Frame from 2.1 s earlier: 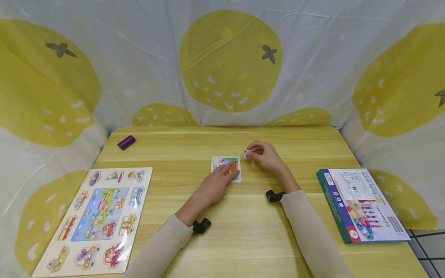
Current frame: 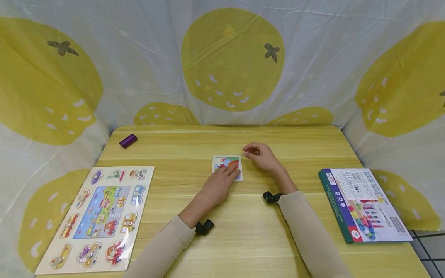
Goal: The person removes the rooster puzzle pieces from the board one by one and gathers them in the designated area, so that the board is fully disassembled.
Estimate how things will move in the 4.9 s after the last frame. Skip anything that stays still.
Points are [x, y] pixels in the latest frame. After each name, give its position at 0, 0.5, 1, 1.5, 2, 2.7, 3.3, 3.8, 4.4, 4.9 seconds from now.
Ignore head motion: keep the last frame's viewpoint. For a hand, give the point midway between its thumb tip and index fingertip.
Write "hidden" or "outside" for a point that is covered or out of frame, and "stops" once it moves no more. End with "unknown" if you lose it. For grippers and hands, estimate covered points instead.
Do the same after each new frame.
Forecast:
light blue puzzle piece: [227, 160] [227, 160] [227, 160] [226, 162] [226, 162] [226, 161] [228, 158] [242, 154] [265, 153] [268, 153]
left hand: [229, 177] [233, 178] [229, 178] [236, 183] unknown
right hand: [239, 152] [231, 155] [225, 157] [220, 160] [220, 160] [221, 158] [224, 158] [238, 153] [261, 150] [266, 150]

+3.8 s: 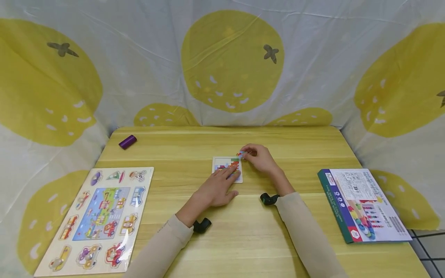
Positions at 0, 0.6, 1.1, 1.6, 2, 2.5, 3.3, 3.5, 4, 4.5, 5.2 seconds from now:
light blue puzzle piece: [241, 154] [264, 153] [268, 153] stops
left hand: [235, 182] [234, 182] [235, 182] [235, 182] [233, 183] [228, 179] [232, 185] [232, 187] [234, 189] stops
right hand: [237, 154] [261, 151] [266, 150] [265, 151] [265, 151] [245, 156] [230, 161] stops

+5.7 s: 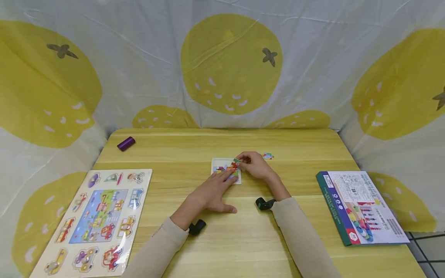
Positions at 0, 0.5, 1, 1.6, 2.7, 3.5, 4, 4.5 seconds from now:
green and red puzzle piece: [237, 162] [249, 159] [268, 154] [280, 156] hidden [281, 156] stops
right hand: [232, 162] [244, 158] [266, 151] [278, 154] [267, 150] [228, 160] [222, 162] [217, 166]

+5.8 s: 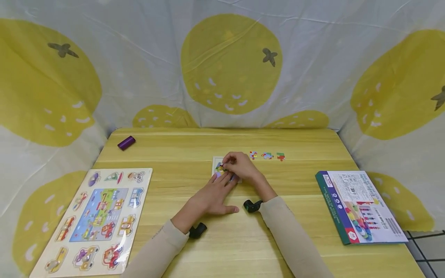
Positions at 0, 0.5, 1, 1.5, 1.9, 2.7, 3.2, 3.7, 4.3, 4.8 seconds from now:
blue and yellow rooster chest puzzle piece: [221, 167] [228, 166] [247, 164] [253, 164] [253, 163] hidden hidden hidden hidden hidden
right hand: [219, 165] [228, 161] [243, 164] [251, 163] [251, 163] [241, 159] [229, 160] [224, 163] stops

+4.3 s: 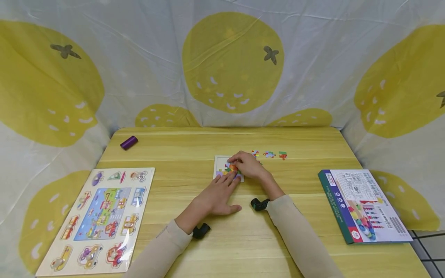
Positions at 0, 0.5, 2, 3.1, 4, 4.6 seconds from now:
multicolored rooster body puzzle piece: [229, 168] [229, 166] [259, 160] [270, 163] hidden hidden
right hand: [226, 162] [225, 163] [256, 155] [267, 161] [254, 158] [237, 161]

